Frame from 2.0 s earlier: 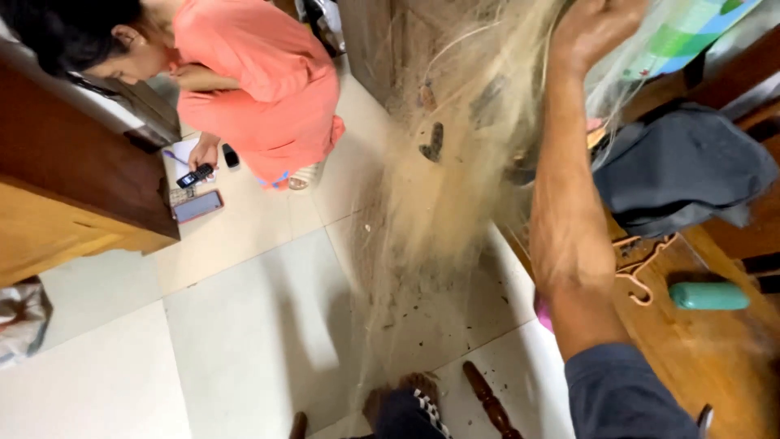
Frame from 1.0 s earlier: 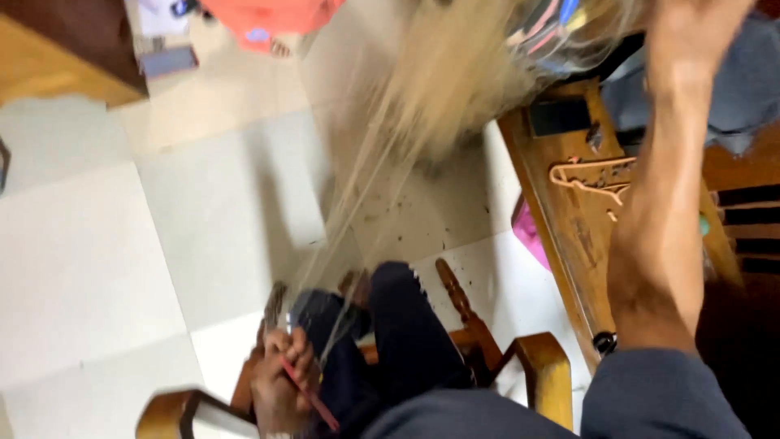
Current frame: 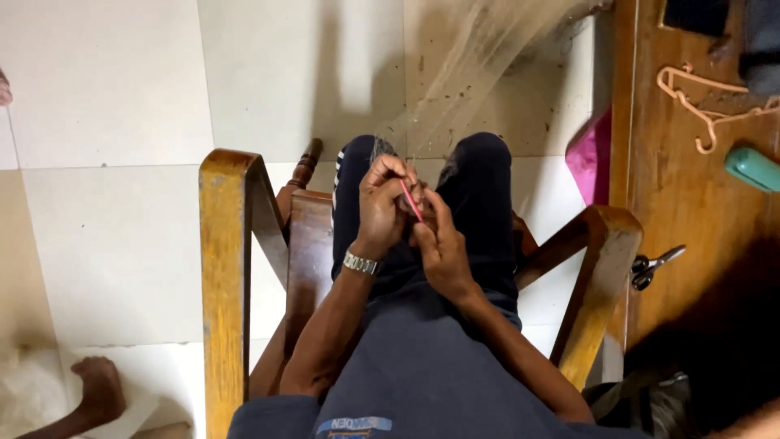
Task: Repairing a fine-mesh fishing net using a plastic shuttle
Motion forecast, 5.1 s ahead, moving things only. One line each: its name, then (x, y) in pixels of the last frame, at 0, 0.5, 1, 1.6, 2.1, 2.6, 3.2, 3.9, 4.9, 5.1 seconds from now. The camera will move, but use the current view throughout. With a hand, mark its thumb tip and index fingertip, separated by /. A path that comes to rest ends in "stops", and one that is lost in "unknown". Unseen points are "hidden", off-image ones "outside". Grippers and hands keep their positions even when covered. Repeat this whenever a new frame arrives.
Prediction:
fine-mesh fishing net: (481, 61) (480, 67) (469, 83) (477, 85) (467, 83) (475, 88) (491, 92) (441, 103) (453, 73) (466, 72)
pink plastic netting shuttle: (412, 202) (505, 232) (454, 263) (445, 271) (501, 235) (532, 288) (502, 291) (376, 346) (202, 343) (207, 371)
left hand: (411, 180)/(402, 172) (415, 182)/(415, 170) (426, 187)/(411, 186) (430, 198)/(417, 190) (404, 199)/(392, 185) (426, 223)/(420, 206) (442, 225)/(449, 214) (390, 220)/(395, 213) (394, 222)/(382, 222) (399, 217)/(387, 215)
right hand: (419, 226)/(428, 189) (492, 241)/(489, 237) (457, 270)/(457, 273) (448, 278)/(450, 279) (490, 243)/(481, 239) (513, 311)/(495, 306) (491, 305)/(479, 303) (372, 344)/(364, 346) (223, 334)/(228, 336) (235, 339)/(231, 339)

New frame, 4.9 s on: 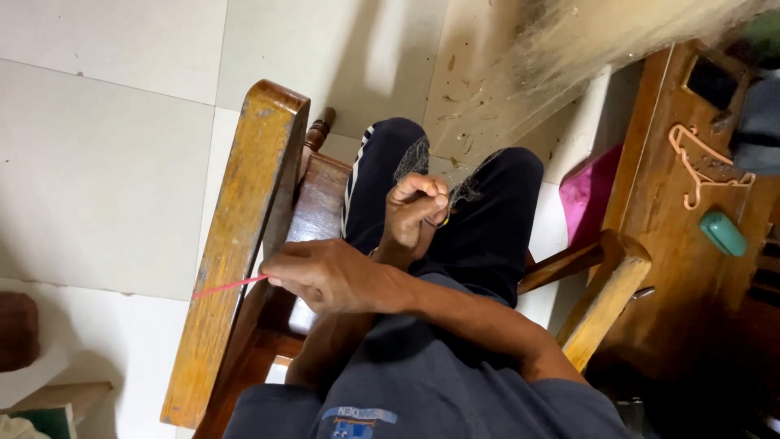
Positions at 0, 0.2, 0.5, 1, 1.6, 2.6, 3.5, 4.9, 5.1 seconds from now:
fine-mesh fishing net: (555, 61) (558, 65) (571, 70) (587, 75) (552, 82) (572, 70) (569, 80) (566, 100) (566, 102)
pink plastic netting shuttle: (244, 283) (253, 314) (682, 45) (502, 52) (678, 29) (508, 179) (549, 175) (442, 330) (445, 324)
left hand: (445, 200)/(433, 198) (446, 197)/(433, 193) (466, 207)/(463, 199) (486, 200)/(486, 196) (483, 198)/(478, 192) (487, 193)/(479, 185) (497, 191)/(494, 184) (481, 212)/(472, 203) (475, 215)/(469, 207)
right hand: (272, 277)/(269, 282) (287, 284)/(280, 284) (629, 84)/(613, 71) (525, 92)/(473, 76) (643, 61)/(629, 24) (509, 182)/(516, 165) (565, 165)/(549, 171) (449, 334)/(428, 327) (451, 329)/(428, 323)

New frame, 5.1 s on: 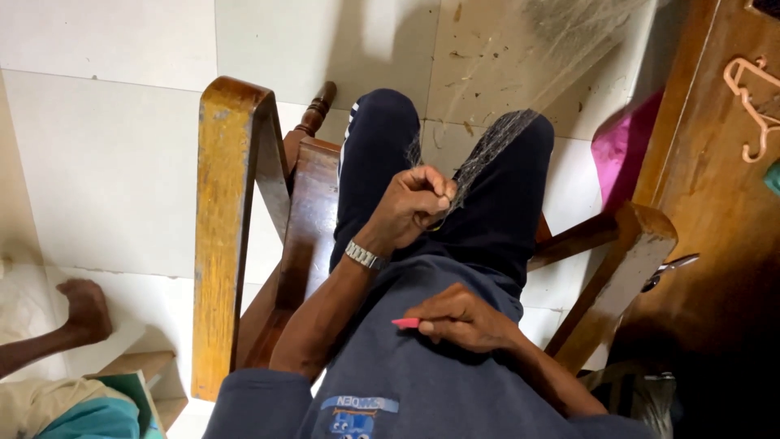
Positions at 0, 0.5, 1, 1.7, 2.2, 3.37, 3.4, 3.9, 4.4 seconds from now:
fine-mesh fishing net: (542, 67) (518, 66) (507, 70) (504, 57) (507, 42) (491, 48) (487, 47) (482, 44) (482, 39)
pink plastic netting shuttle: (414, 323) (416, 323) (386, 330) (279, 259) (244, 253) (366, 318) (364, 319) (272, 295) (326, 243)
left hand: (447, 205)/(439, 197) (412, 186)/(417, 196) (403, 193)/(407, 200) (424, 222)/(406, 210) (415, 188)/(398, 187) (399, 200)/(391, 190) (399, 200)/(391, 190) (413, 213)/(392, 207) (408, 194)/(394, 192)
right hand: (418, 329)/(398, 322) (420, 328)/(401, 327) (390, 332)/(370, 332) (291, 274)/(277, 280) (266, 264)/(239, 245) (359, 337)/(354, 334) (357, 338)/(352, 335) (260, 313)/(264, 310) (321, 230)/(322, 225)

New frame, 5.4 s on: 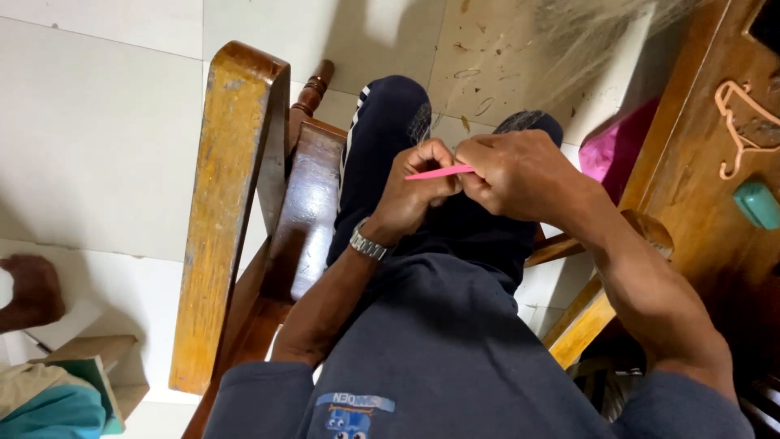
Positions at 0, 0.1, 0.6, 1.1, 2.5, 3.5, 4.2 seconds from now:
fine-mesh fishing net: (567, 49) (566, 49) (545, 45) (525, 59) (592, 43) (599, 55) (593, 62)
pink plastic netting shuttle: (448, 171) (449, 166) (441, 150) (442, 143) (507, 152) (519, 186) (517, 165)
left hand: (463, 184)/(447, 178) (463, 179)/(447, 171) (459, 159)/(449, 149) (455, 151)/(447, 141) (487, 173)/(473, 156) (513, 180)/(502, 168) (505, 182)/(500, 170)
right hand: (467, 166)/(483, 170) (467, 162)/(482, 166) (462, 144)/(477, 149) (461, 137)/(474, 144) (534, 148)/(523, 145) (517, 190)/(514, 173) (496, 193)/(513, 174)

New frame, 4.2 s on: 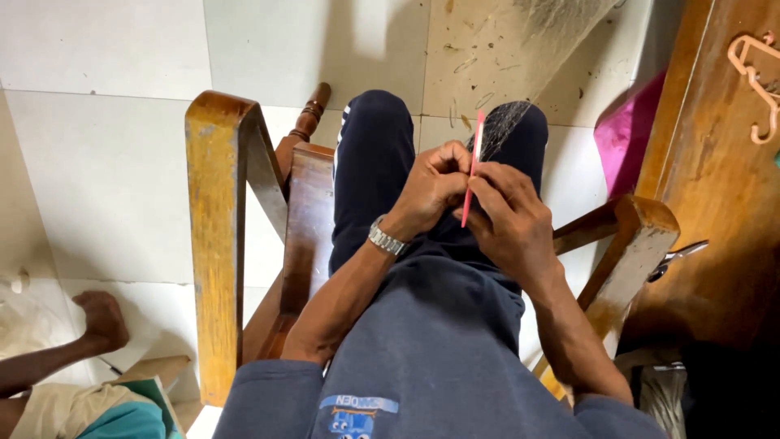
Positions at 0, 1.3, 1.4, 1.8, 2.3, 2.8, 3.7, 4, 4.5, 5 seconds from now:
fine-mesh fishing net: (542, 55) (534, 75) (536, 78) (526, 74) (531, 85) (501, 75) (501, 52) (477, 49) (501, 43) (492, 44)
pink plastic netting shuttle: (472, 169) (522, 256) (518, 295) (471, 310) (460, 351) (452, 339) (423, 302) (491, 192) (473, 156) (488, 182)
left hand: (476, 185)/(468, 174) (476, 188)/(467, 177) (474, 193)/(463, 179) (466, 194)/(449, 180) (467, 207)/(442, 197) (423, 178)/(415, 188) (414, 188)/(402, 174) (387, 170)/(375, 158) (398, 175)/(386, 169) (409, 192)/(395, 184)
right hand: (455, 199)/(469, 179) (511, 277)/(506, 255) (495, 300)/(485, 276) (476, 313)/(450, 300) (462, 354)/(436, 343) (454, 341)/(429, 328) (429, 305)/(409, 302) (481, 188)/(473, 180) (443, 139)/(435, 143) (452, 174)/(451, 179)

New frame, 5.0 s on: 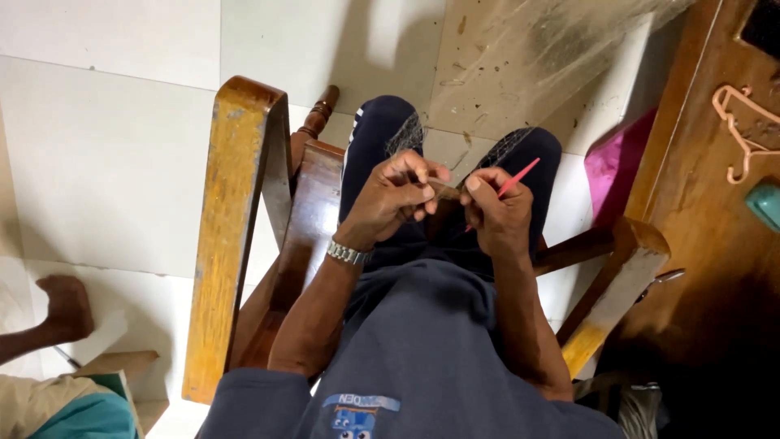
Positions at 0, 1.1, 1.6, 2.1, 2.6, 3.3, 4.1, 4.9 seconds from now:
pink plastic netting shuttle: (503, 190) (489, 142) (503, 182) (493, 189) (499, 183) (499, 186) (496, 187) (487, 194)
left hand: (431, 192)/(418, 183) (431, 182)/(411, 170) (442, 180)/(422, 175) (452, 170)/(423, 171) (454, 175)/(422, 169) (442, 172)/(415, 165) (436, 172)/(409, 166) (429, 173)/(407, 170)
right hand: (470, 180)/(467, 185) (463, 135)/(453, 137) (468, 171)/(469, 177) (457, 180)/(458, 187) (475, 173)/(467, 180) (473, 172)/(459, 167) (470, 178)/(471, 177) (454, 185)/(455, 185)

